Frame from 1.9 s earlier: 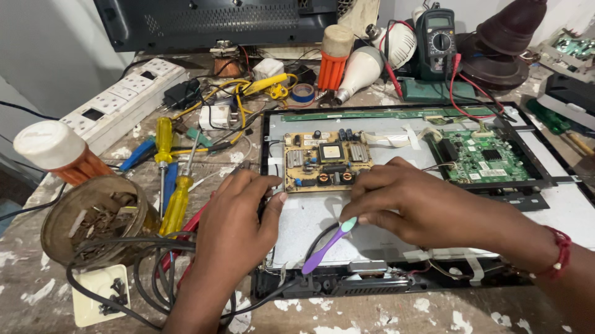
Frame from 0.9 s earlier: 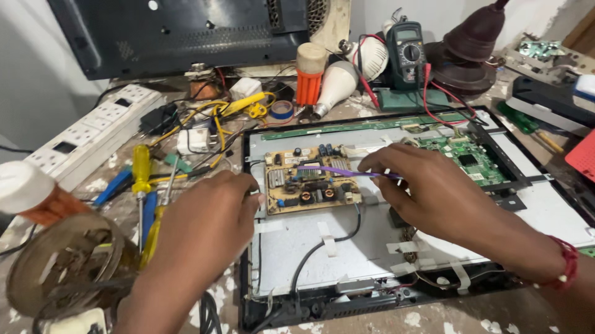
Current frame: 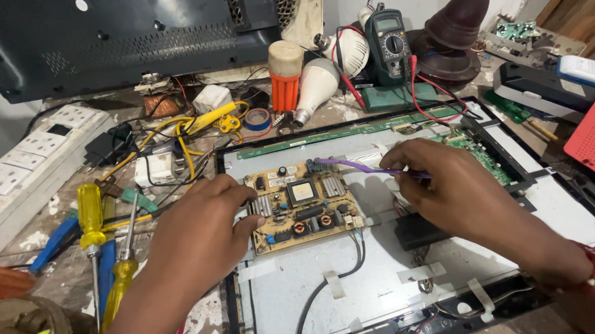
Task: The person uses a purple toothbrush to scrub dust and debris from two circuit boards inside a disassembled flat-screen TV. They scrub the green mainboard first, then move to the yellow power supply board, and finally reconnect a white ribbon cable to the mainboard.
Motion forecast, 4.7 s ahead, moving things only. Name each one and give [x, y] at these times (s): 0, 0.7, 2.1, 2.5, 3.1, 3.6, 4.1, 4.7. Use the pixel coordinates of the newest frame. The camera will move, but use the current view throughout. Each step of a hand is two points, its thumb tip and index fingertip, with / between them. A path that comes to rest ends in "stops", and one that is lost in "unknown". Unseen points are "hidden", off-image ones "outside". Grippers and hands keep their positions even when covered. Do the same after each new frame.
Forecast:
purple toothbrush: [367, 170] [327, 204] [300, 215] [300, 216] [310, 205] [311, 208] [305, 216] [299, 221]
left hand: [258, 221]/[254, 194] [257, 221]/[255, 198] [240, 226]/[237, 205] [249, 221]/[245, 197] [249, 221]/[249, 200] [252, 223]/[251, 202] [235, 221]/[251, 201] [233, 224]/[251, 200]
right hand: [396, 180]/[386, 161] [363, 211]/[343, 195] [344, 216]/[322, 208] [341, 216]/[320, 210] [352, 205]/[333, 200] [357, 210]/[336, 206] [351, 220]/[327, 214] [343, 221]/[321, 216]

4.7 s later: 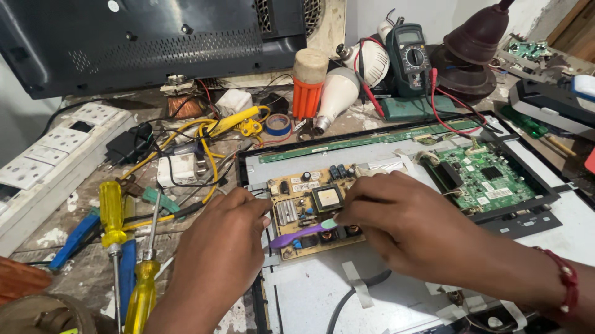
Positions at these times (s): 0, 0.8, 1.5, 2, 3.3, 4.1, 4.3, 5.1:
purple toothbrush: [320, 227] [348, 246] [330, 248] [332, 246] [341, 253] [346, 266] [351, 258] [333, 257]
left hand: [250, 229]/[268, 205] [280, 227]/[270, 209] [269, 229]/[255, 205] [264, 232]/[251, 210] [274, 225]/[263, 204] [276, 225]/[262, 204] [277, 225]/[263, 204] [271, 225]/[256, 204]
right hand: [366, 230]/[344, 224] [387, 279]/[383, 259] [349, 273]/[345, 252] [358, 276]/[343, 249] [367, 285]/[365, 265] [379, 311]/[366, 280] [387, 300]/[374, 276] [358, 290]/[354, 271]

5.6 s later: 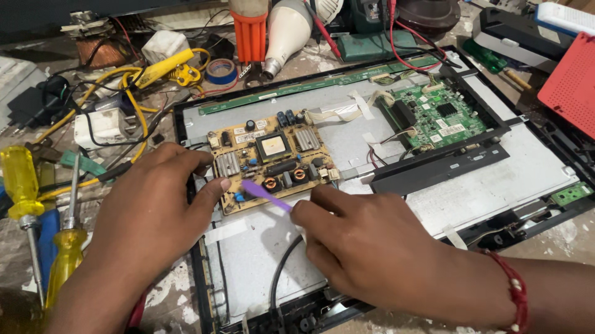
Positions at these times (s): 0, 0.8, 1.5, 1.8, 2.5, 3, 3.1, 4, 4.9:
right hand: [313, 246]/[305, 215] [316, 250]/[310, 227] [312, 253]/[307, 232] [309, 244]/[308, 225] [320, 249]/[316, 220] [311, 231]/[300, 208] [315, 236]/[303, 215] [322, 243]/[313, 224] [338, 217]/[312, 200]

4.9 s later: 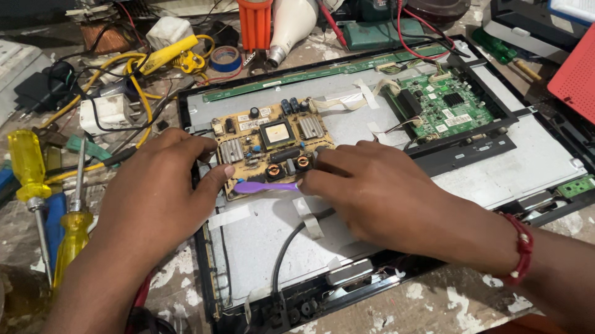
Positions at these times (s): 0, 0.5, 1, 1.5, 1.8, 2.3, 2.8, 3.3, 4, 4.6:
purple toothbrush: [292, 186] [290, 186] [320, 173] [300, 180] [331, 169] [297, 174] [342, 168] [318, 175] [311, 175] [327, 171]
right hand: [341, 206]/[315, 189] [339, 196]/[315, 187] [355, 181]/[344, 178] [338, 182]/[325, 181] [371, 172]/[355, 166] [330, 176]/[322, 171] [385, 175]/[372, 166] [355, 180]/[341, 177] [342, 182]/[331, 168] [368, 175]/[348, 171]

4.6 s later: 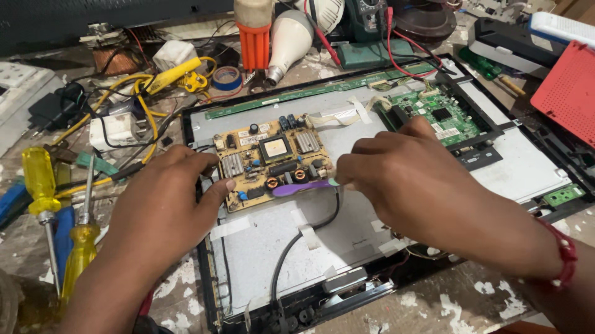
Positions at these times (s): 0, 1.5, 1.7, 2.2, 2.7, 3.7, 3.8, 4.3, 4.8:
purple toothbrush: [324, 183] [351, 175] [351, 182] [345, 183] [312, 184] [325, 183] [330, 180] [340, 183] [324, 180]
right hand: [363, 187]/[344, 182] [392, 183]/[384, 180] [402, 192]/[384, 188] [377, 185]/[362, 176] [339, 188]/[337, 183] [357, 190]/[352, 175] [363, 184]/[354, 170] [376, 188]/[361, 173] [363, 185]/[351, 169]

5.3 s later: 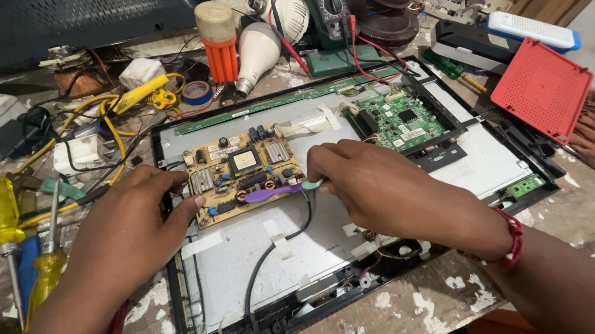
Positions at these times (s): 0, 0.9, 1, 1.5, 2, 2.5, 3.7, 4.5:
purple toothbrush: [297, 187] [294, 192] [296, 190] [304, 195] [316, 191] [323, 189] [314, 185] [311, 162]
left hand: [199, 201]/[179, 181] [199, 201]/[179, 180] [196, 202]/[178, 183] [203, 199]/[182, 178] [206, 200]/[186, 177] [204, 198]/[188, 174] [206, 200]/[188, 178] [212, 200]/[202, 172]
right hand: [332, 194]/[320, 176] [308, 201]/[304, 182] [309, 198]/[308, 179] [315, 202]/[317, 186] [335, 199]/[335, 187] [341, 199]/[337, 183] [335, 192]/[331, 180] [309, 189]/[312, 158]

